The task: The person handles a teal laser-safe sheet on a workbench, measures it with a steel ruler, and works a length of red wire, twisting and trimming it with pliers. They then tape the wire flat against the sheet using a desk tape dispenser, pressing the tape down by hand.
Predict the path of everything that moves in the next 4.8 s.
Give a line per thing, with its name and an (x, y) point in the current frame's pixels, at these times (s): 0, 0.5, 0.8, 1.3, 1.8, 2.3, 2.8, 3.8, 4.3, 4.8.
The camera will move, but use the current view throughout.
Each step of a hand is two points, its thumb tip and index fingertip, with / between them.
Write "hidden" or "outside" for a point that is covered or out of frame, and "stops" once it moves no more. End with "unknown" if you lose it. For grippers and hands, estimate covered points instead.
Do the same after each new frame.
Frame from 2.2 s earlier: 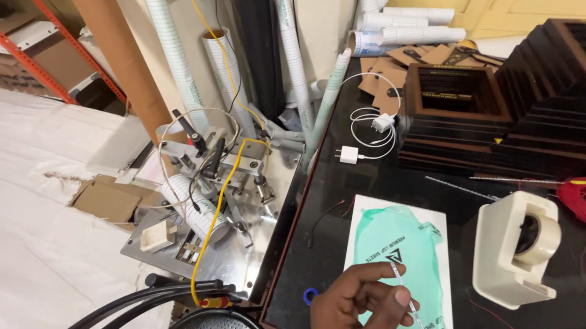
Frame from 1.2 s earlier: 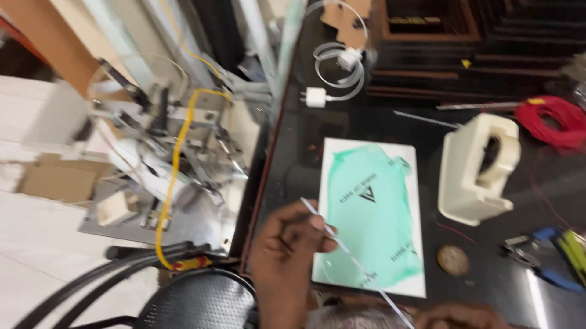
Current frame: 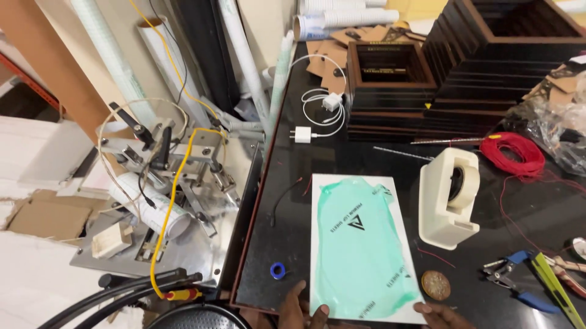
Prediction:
white sheet with teal film: (361, 243) (413, 242) (435, 191) (457, 274) (438, 280) (414, 261) (394, 262) (381, 282) (387, 280) (389, 269)
long thin white LED strip: hidden (517, 207) (456, 197) (418, 213) (393, 272) (448, 180) (429, 199) (418, 204) (417, 208) (413, 213)
left hand: (324, 298)/(297, 285) (378, 297)/(371, 287) unknown
right hand: (430, 313)/(425, 306) (471, 283)/(467, 278) (477, 252)/(476, 250) (503, 247)/(498, 242) (469, 277)/(455, 267) (544, 196)/(514, 188) (506, 221)/(501, 213) (497, 207)/(489, 202) (496, 210)/(488, 207) (542, 227)/(532, 219)

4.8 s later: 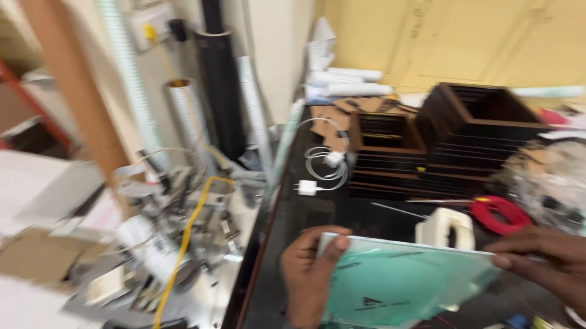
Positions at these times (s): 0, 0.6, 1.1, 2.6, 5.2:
white sheet with teal film: (403, 281) (391, 281) (383, 279) (397, 281) (407, 269)
long thin white LED strip: (417, 245) (404, 245) (395, 244) (409, 244) (431, 233)
left hand: (344, 239)/(344, 233) (331, 239)/(326, 235) (323, 240)/(317, 236) (334, 237)/(329, 233) (348, 226)/(351, 223)
right hand: (528, 264)/(520, 257) (512, 264)/(507, 253) (507, 262)/(496, 253) (502, 258)/(495, 255) (524, 217)/(508, 215)

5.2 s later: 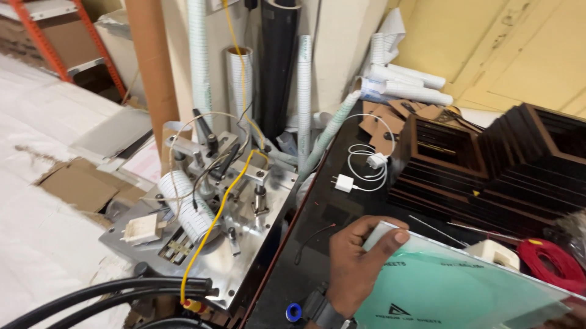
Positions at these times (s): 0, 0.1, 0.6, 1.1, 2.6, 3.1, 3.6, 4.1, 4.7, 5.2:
white sheet with teal film: (449, 292) (453, 293) (423, 295) (422, 294) (455, 289) (459, 289) (440, 298) (414, 302) (407, 300) (391, 294)
long thin white LED strip: (485, 262) (489, 265) (474, 264) (472, 264) (492, 262) (502, 264) (493, 270) (462, 271) (458, 276) (433, 269)
left hand: (404, 234)/(403, 231) (404, 236)/(402, 232) (388, 232)/(385, 228) (387, 232)/(382, 229) (408, 234)/(407, 230) (409, 232)/(408, 229) (397, 236)/(394, 233) (376, 239)/(369, 234) (367, 243)/(361, 230) outside
right hand: outside/(578, 266) (581, 279)/(560, 271) (549, 303)/(535, 287) (552, 298)/(539, 287) unknown

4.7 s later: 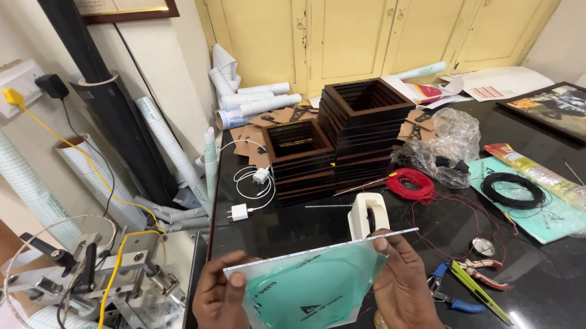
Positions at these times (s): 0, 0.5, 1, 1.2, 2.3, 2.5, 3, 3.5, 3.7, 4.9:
white sheet with teal film: (311, 288) (289, 295) (278, 292) (277, 292) (304, 267) stops
long thin white LED strip: (322, 249) (294, 259) (296, 258) (305, 253) outside outside outside outside outside outside
blue-handled cutters: (446, 290) (446, 290) (446, 290) (446, 290) (446, 290) (446, 290) (436, 278) outside outside outside
left hand: (243, 268)/(238, 257) (382, 250)/(377, 225) (386, 245)/(378, 238) (384, 240)/(375, 237) (288, 323)/(283, 321) (313, 317)/(306, 313) outside/(341, 328) outside outside outside
right hand: (384, 240)/(378, 238) (387, 244)/(376, 238) (381, 265)/(371, 253) (361, 292)/(352, 284) (433, 288)/(428, 281) (485, 295)/(477, 279) (466, 286)/(444, 252) outside/(403, 305) outside/(368, 313) outside

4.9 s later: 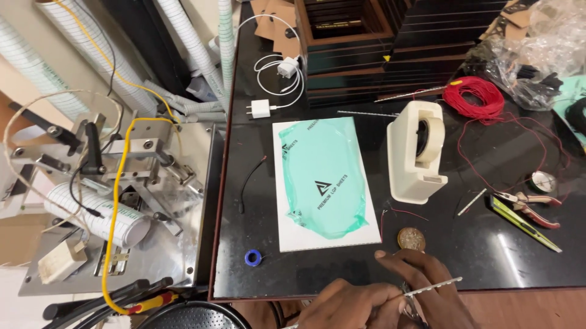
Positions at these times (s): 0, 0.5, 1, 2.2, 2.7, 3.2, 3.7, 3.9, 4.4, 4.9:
long thin white LED strip: (357, 309) (391, 287) hidden (460, 292) (467, 301) (479, 290) (471, 285) (474, 279) (462, 281) (449, 276)
blue-handled cutters: (413, 309) (436, 301) (503, 262) (505, 265) (520, 274) (532, 264) (512, 265) (505, 270) (481, 276) (468, 276)
left hand: (401, 303)/(390, 296) (419, 280)/(411, 278) (445, 228)/(441, 234) (487, 265)/(477, 261) (502, 283)/(486, 276) (511, 276)/(488, 271) (502, 270)/(480, 266) (509, 266)/(487, 263) (496, 269)/(485, 277) (485, 263)/(470, 268)
right hand: (394, 297)/(388, 257) (428, 306)/(417, 269) (477, 270)/(470, 274) (487, 273)/(461, 249) (500, 280)/(476, 257) (504, 279)/(481, 244) (493, 278)/(471, 247) (484, 284)/(465, 254) (469, 286)/(449, 259) (479, 275)/(465, 251)

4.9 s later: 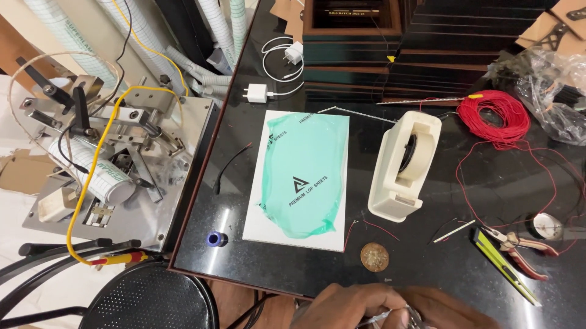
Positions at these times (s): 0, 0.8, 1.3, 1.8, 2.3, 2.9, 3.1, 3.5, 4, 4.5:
white sheet with teal film: (299, 178) (299, 178) (299, 178) (299, 178) (299, 178) (300, 196) (284, 196) (289, 214) (214, 283) (218, 284)
long thin white LED strip: (374, 320) (350, 313) (338, 279) (329, 254) (322, 234) (344, 185) (355, 175) (438, 181) (348, 193) (332, 199)
blue-handled cutters: (416, 319) (459, 275) (456, 279) (451, 284) (445, 291) (445, 291) (445, 291) hidden hidden hidden
short LED strip offcut: (327, 110) (327, 110) (321, 111) hidden hidden hidden hidden hidden (340, 146) (340, 146)
left hand: (410, 317)/(403, 315) (371, 306)/(362, 304) unknown
right hand: (434, 320)/(429, 289) (443, 281)/(466, 254) (335, 131)/(326, 121) (333, 149)/(332, 140) (313, 238)/(313, 234) (341, 203)/(332, 203) (342, 203)/(334, 195) (433, 187)/(424, 167) (330, 194)/(322, 187) (381, 182)/(375, 172)

